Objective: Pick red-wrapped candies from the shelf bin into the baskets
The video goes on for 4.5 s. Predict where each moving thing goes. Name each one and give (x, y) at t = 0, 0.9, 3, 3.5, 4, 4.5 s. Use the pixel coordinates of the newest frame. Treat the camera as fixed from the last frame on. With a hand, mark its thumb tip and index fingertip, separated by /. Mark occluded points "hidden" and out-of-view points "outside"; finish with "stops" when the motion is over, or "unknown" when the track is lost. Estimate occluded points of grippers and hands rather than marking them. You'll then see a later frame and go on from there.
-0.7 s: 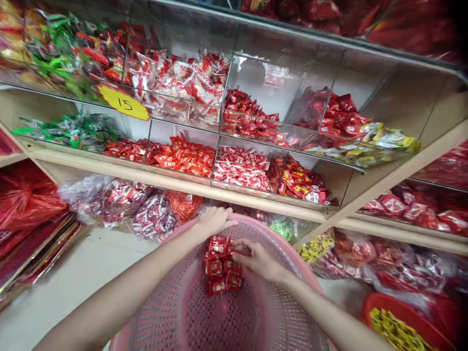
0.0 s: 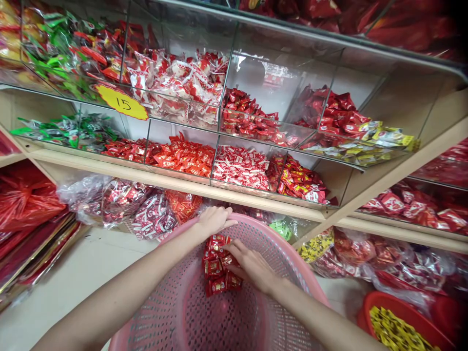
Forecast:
red-wrapped candy: (228, 257) (242, 243) hidden hidden hidden hidden
left hand: (240, 223)/(227, 215) (239, 223)/(227, 215) (233, 214)/(224, 214) stops
right hand: (230, 266)/(222, 250) (247, 249)/(239, 231) (259, 121)/(272, 126) (263, 118)/(270, 124) (258, 121)/(266, 124) (265, 120)/(266, 122)

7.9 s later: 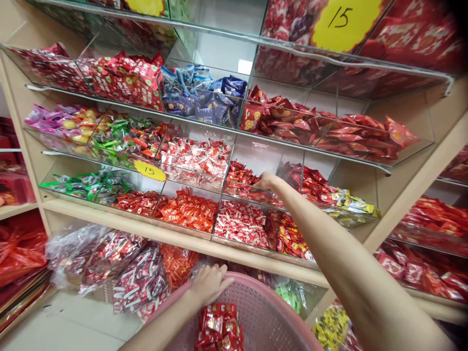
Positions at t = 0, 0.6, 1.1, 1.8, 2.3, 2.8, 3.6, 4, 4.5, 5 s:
handful of red-wrapped candies: hidden (272, 214) outside outside outside outside outside outside outside outside

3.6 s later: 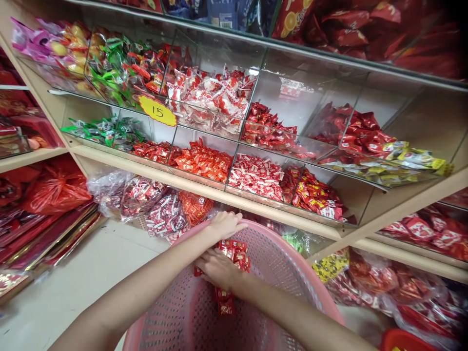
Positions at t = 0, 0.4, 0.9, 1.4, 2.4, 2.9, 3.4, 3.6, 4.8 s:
handful of red-wrapped candies: (210, 272) (204, 273) (200, 280) (201, 279) (200, 270) stops

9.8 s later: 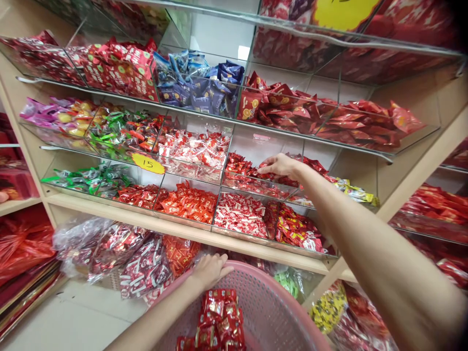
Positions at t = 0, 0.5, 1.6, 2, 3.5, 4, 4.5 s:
handful of red-wrapped candies: (268, 172) (230, 273) (186, 348) outside outside stops
right hand: (255, 171)/(261, 171) (225, 287)/(217, 275) outside/(181, 339) outside (219, 277)/(233, 286) (263, 175)/(269, 175) (250, 175)/(263, 181)

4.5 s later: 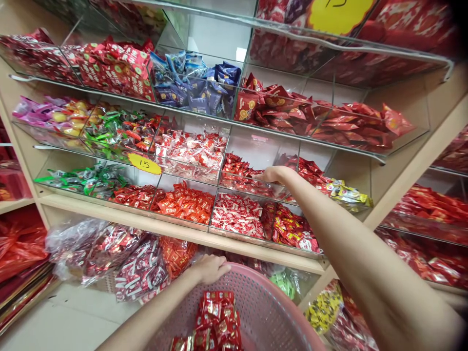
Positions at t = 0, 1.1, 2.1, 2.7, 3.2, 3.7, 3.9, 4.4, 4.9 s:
handful of red-wrapped candies: hidden hidden hidden (269, 185) (269, 186) (271, 186) (270, 186) (277, 176) (217, 285)
right hand: (247, 176)/(260, 182) (248, 180)/(256, 184) (246, 184)/(256, 185) (254, 187)/(262, 189) (251, 189)/(265, 191) (254, 187)/(264, 189) (253, 189)/(264, 193) (257, 169)/(270, 173) (215, 294)/(218, 292)

